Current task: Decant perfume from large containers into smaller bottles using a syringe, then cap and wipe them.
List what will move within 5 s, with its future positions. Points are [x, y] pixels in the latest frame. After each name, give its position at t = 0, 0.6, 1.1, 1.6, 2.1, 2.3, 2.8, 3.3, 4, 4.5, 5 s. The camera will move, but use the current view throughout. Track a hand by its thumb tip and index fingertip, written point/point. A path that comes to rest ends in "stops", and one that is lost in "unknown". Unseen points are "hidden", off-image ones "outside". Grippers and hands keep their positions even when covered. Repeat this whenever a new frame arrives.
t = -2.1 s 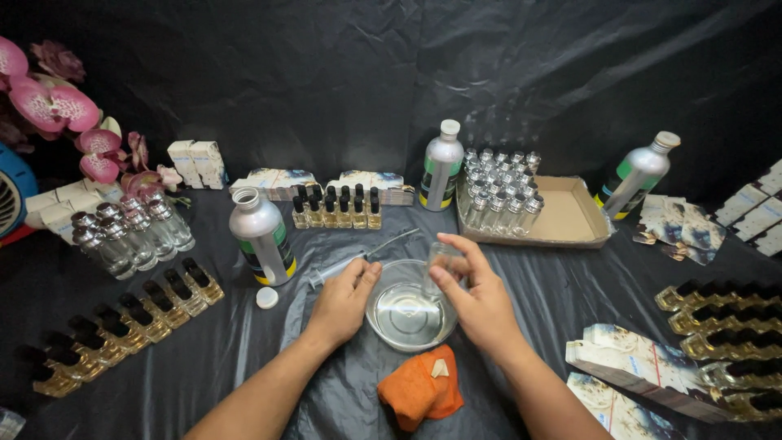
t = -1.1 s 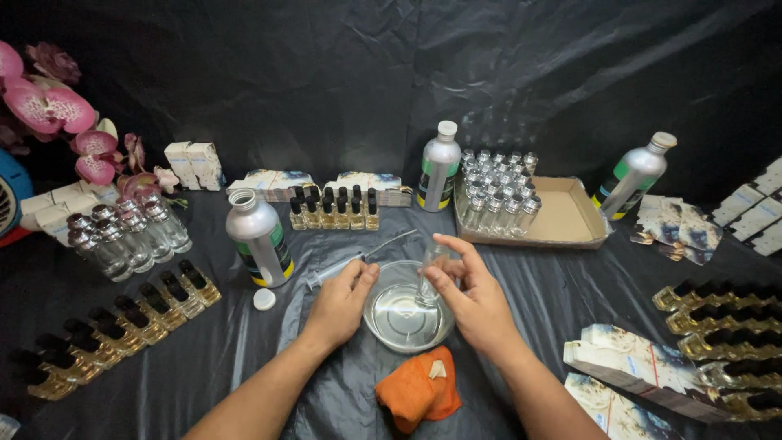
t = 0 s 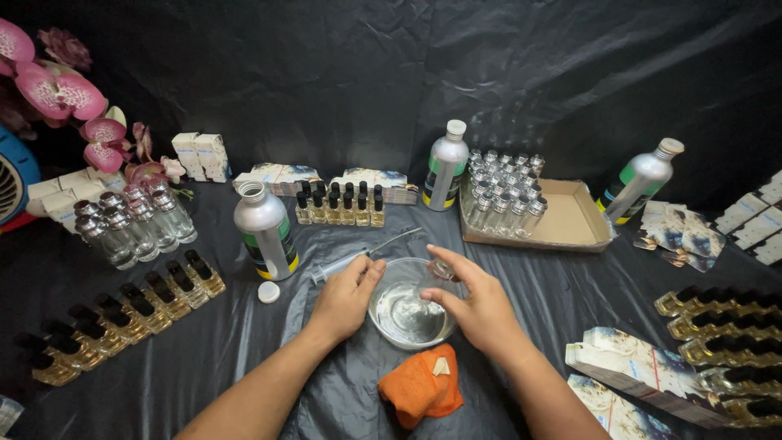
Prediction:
small clear glass perfume bottle: [439, 274] [438, 273] [453, 264] [446, 269] [448, 264] [445, 270] [404, 284] [383, 278] [384, 282] [365, 269] [408, 298]
orange cloth: [420, 384] [420, 384] [420, 384] [420, 384] [420, 384] [420, 384] [420, 384] [420, 384] [413, 398] [454, 286] [432, 300]
left hand: [380, 263]/[379, 282] [380, 263]/[379, 282] [379, 263]/[378, 282] [382, 270]/[367, 290] [374, 262]/[364, 279] [377, 264]/[367, 282] [419, 307]/[404, 262] [406, 283]/[386, 277] [406, 285]/[389, 277] [358, 264]/[355, 258] [419, 305]/[410, 288]
right hand: [422, 294]/[427, 247] [418, 295]/[431, 251] [426, 279]/[449, 245] [422, 284]/[443, 252] [422, 279]/[445, 247] [419, 286]/[437, 252] [412, 314]/[420, 257] [423, 334]/[440, 335] [437, 417]/[406, 388] [455, 281]/[451, 255] [465, 256]/[417, 253]

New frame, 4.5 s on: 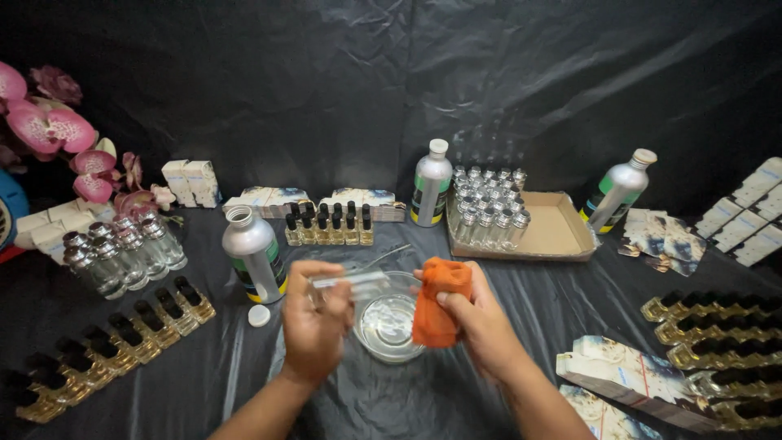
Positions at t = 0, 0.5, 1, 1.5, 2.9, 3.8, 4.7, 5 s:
small clear glass perfume bottle: [351, 287] [394, 314] [400, 311] [393, 301] [386, 296] [383, 304] [378, 290] [390, 295]
orange cloth: [440, 301] [419, 315] [423, 317] [416, 313] [415, 316] [416, 332] [443, 303] [441, 300]
left hand: [343, 283]/[341, 276] [405, 320]/[396, 304] [412, 317]/[403, 299] [395, 298]/[389, 292] [375, 275]/[381, 286] [388, 311]/[392, 298] [381, 294]/[379, 279] [395, 301]/[394, 285]
right hand: [440, 296]/[436, 270] [449, 271]/[403, 269] [448, 271]/[407, 275] [450, 279]/[420, 262] [418, 308]/[418, 272] [431, 284]/[399, 287] [463, 272]/[444, 256] [474, 273]/[461, 258]

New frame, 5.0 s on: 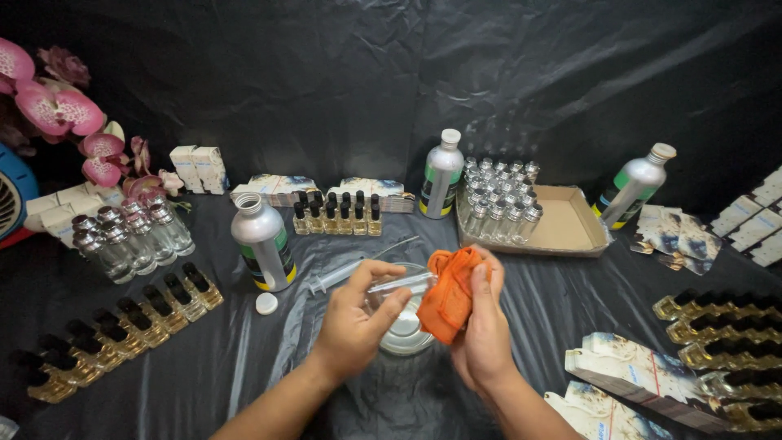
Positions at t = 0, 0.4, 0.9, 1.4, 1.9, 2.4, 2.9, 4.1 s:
small clear glass perfume bottle: [400, 287] [390, 286] [377, 285] [386, 296] [390, 298] [395, 300] [389, 305] [404, 298]
orange cloth: [451, 293] [428, 302] [435, 302] [414, 313] [414, 311] [428, 317] [418, 313] [436, 306]
left hand: [404, 294]/[403, 277] [396, 286]/[397, 279] [388, 275]/[388, 279] [399, 282]/[396, 296] [394, 275]/[386, 298] [400, 292]/[404, 292] [391, 274]/[389, 297] [410, 301]/[414, 292]
right hand: [485, 267]/[472, 252] [448, 300]/[447, 274] [449, 281]/[451, 277] [432, 301]/[416, 270] [400, 324]/[413, 275] [424, 289]/[417, 288] [402, 312]/[410, 291] [430, 282]/[426, 284]

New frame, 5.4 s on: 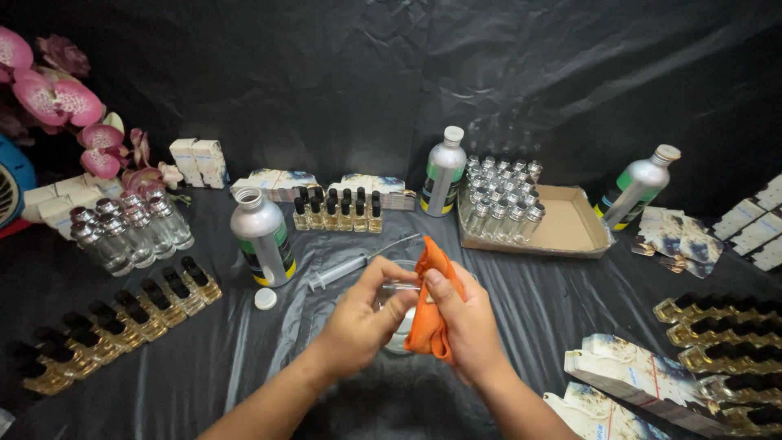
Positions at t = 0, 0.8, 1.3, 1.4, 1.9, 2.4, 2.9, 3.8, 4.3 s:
small clear glass perfume bottle: [401, 295] [400, 296] [399, 294] [397, 302] [392, 310] [381, 270] [407, 294] [404, 301] [401, 295]
orange cloth: [433, 302] [432, 305] [431, 305] [439, 301] [424, 313] [414, 308] [439, 304] [436, 309] [427, 310]
left hand: [415, 294]/[414, 287] [409, 299]/[414, 289] [409, 297]/[413, 286] [413, 308]/[417, 293] [411, 331]/[418, 295] [396, 288]/[381, 254] [412, 300]/[415, 286] [410, 311]/[415, 291] [400, 276]/[404, 291]
right hand: [433, 273]/[420, 271] [430, 281]/[425, 279] [428, 277]/[422, 279] [438, 268]/[423, 266] [414, 301]/[416, 283] [400, 318]/[423, 258] [436, 281]/[427, 268] [434, 285]/[425, 273] [409, 295]/[418, 293]

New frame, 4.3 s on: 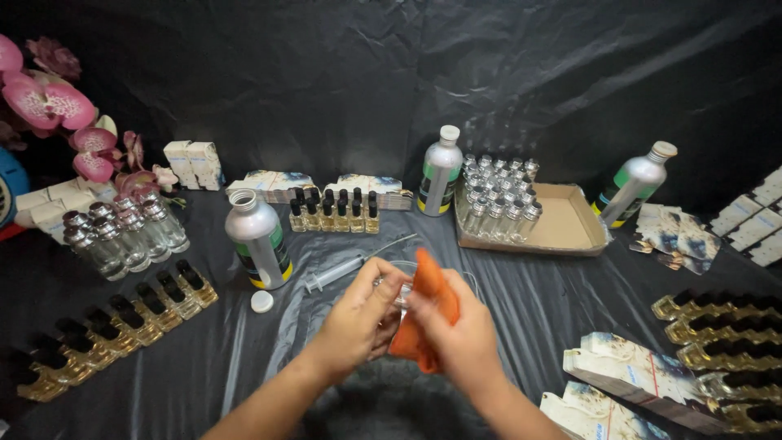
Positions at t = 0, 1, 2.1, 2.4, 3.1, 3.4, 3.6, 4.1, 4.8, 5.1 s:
small clear glass perfume bottle: [400, 296] [398, 299] [401, 302] [401, 291] [396, 298] [410, 312] [407, 303] [401, 302] [380, 279] [374, 275]
orange cloth: [425, 310] [429, 315] [433, 321] [431, 310] [429, 314] [446, 295] [446, 311] [440, 298] [480, 303] [451, 389]
left hand: [398, 276]/[403, 291] [399, 290]/[404, 293] [394, 289]/[419, 290] [401, 292]/[405, 292] [398, 296]/[407, 294] [422, 324]/[425, 297] [402, 309]/[410, 293] [411, 317]/[413, 291] [383, 293]/[373, 270] [377, 288]/[369, 267]
right hand: [407, 295]/[416, 293] [410, 305]/[416, 291] [421, 320]/[427, 287] [423, 291]/[421, 284] [424, 290]/[415, 292] [452, 281]/[436, 272] [467, 275]/[412, 277] [445, 279]/[427, 287] [475, 294]/[483, 264] [444, 401]/[438, 376]

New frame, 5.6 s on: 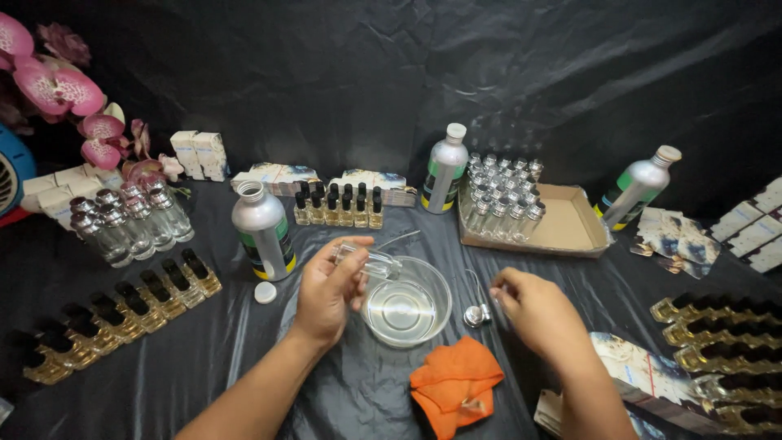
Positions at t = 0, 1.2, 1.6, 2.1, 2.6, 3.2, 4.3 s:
small clear glass perfume bottle: [368, 262] [362, 273] [371, 277] [374, 278] [390, 299] [380, 321] [409, 309]
spray pump with dip tube: [485, 310] [482, 267] [456, 272] [447, 285] [422, 293] [424, 307] [439, 300]
left hand: [364, 253]/[371, 243] [395, 279]/[373, 273] [402, 286]/[374, 280] [406, 289]/[378, 281] [407, 315]/[404, 295] [400, 305]/[397, 324] [432, 326]/[431, 290]
right hand: [496, 294]/[495, 294] [471, 273]/[472, 252] [460, 278]/[454, 266] [440, 291]/[437, 279] [426, 306]/[419, 296] [425, 320]/[418, 301] [451, 287]/[448, 315]

